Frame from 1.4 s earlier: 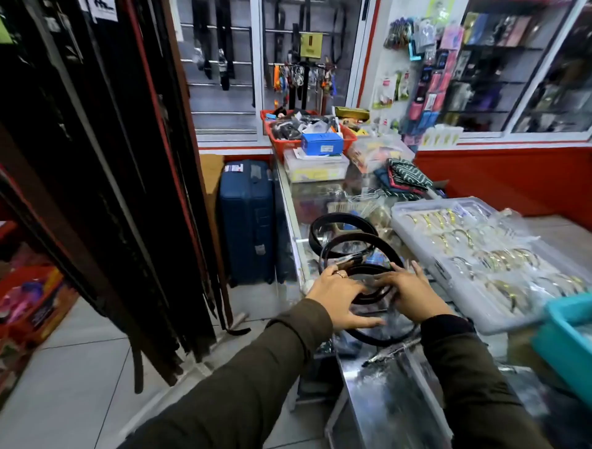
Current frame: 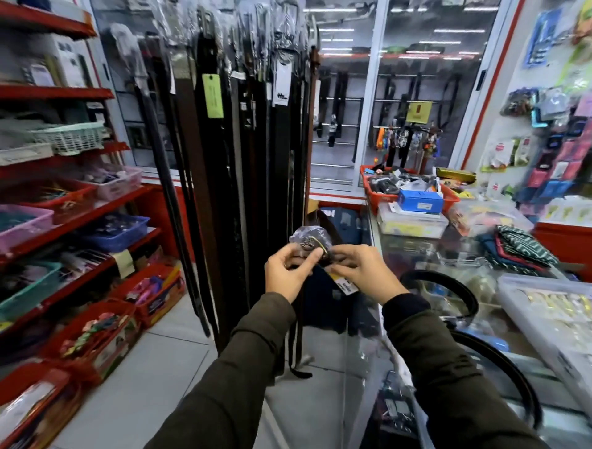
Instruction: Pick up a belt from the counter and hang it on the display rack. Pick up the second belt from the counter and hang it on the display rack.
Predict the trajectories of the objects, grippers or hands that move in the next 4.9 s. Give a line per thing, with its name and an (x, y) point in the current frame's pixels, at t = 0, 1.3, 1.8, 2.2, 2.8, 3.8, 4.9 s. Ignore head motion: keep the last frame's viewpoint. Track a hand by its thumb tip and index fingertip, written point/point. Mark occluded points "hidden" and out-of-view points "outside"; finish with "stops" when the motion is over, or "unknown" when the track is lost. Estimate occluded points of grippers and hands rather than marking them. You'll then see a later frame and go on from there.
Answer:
black belt with yellow and white tag: (316, 268) (175, 147) (157, 139) (165, 151) (178, 178) stops
dark belt with yellow and white tag: (490, 370) (490, 370) (490, 370) (490, 370) (490, 370) (490, 370) (487, 395)
left hand: (321, 254)/(312, 251) (148, 47)/(150, 40) (119, 12)/(122, 14) (147, 46)/(148, 44) (241, 169)/(224, 134) (459, 408)/(455, 367) (468, 444)/(457, 421)
right hand: (329, 271)/(323, 253) (163, 38)/(167, 34) (138, 10)/(140, 14) (162, 44)/(161, 48) (267, 166)/(271, 138) (481, 420)/(470, 384) (493, 446)/(474, 428)

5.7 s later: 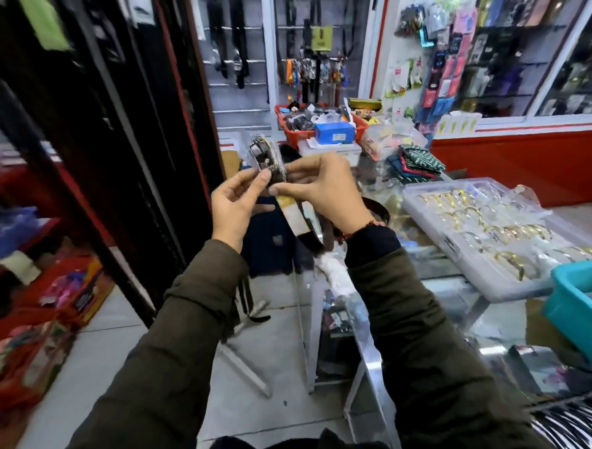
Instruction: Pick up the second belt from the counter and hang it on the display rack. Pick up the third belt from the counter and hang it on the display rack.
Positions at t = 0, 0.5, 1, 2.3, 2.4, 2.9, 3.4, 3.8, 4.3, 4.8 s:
dark belt with yellow and white tag: (301, 227) (164, 196) outside outside stops
black belt with tagged silver buckle: (375, 212) (375, 212) (375, 212) (375, 212) (375, 212) (375, 212) (375, 212) (355, 213) (341, 213) (277, 201)
left hand: (263, 175)/(263, 175) (129, 106)/(133, 101) outside (69, 85)/(18, 26) (112, 119)/(75, 72) (244, 202)/(231, 173) (337, 234)/(328, 212) (349, 237)/(346, 230) (306, 221)/(309, 201) (261, 178)/(255, 180)
right hand: (271, 195)/(280, 180) (163, 129)/(163, 125) outside (101, 84)/(99, 58) (139, 115)/(141, 85) (262, 203)/(268, 181) (356, 232)/(354, 225) (375, 246)/(364, 226) (325, 232)/(327, 230) (265, 194)/(270, 187)

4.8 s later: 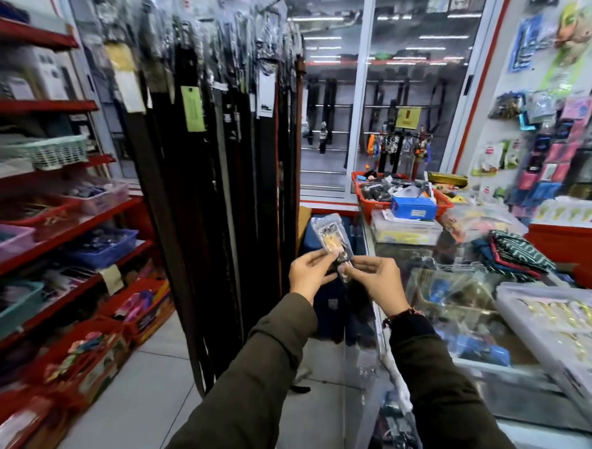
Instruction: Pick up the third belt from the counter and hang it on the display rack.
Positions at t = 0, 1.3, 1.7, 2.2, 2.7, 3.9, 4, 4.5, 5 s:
black belt with tagged silver buckle: (350, 282) (289, 159) (294, 147) (295, 154) (292, 153) (272, 162) stops
left hand: (336, 254)/(329, 253) (278, 69)/(274, 66) (288, 66)/(285, 67) (282, 73)/(280, 73) (278, 64)/(276, 62) (263, 75)/(264, 23) (262, 75)/(261, 24) (184, 83)/(162, 25) (127, 100)/(120, 54)
right hand: (338, 271)/(344, 265) (295, 67)/(295, 58) (303, 60)/(297, 70) (296, 63)/(293, 73) (292, 57)/(288, 64) (282, 100)/(278, 42) (280, 100)/(276, 42) (218, 99)/(225, 35) (147, 125)/(140, 65)

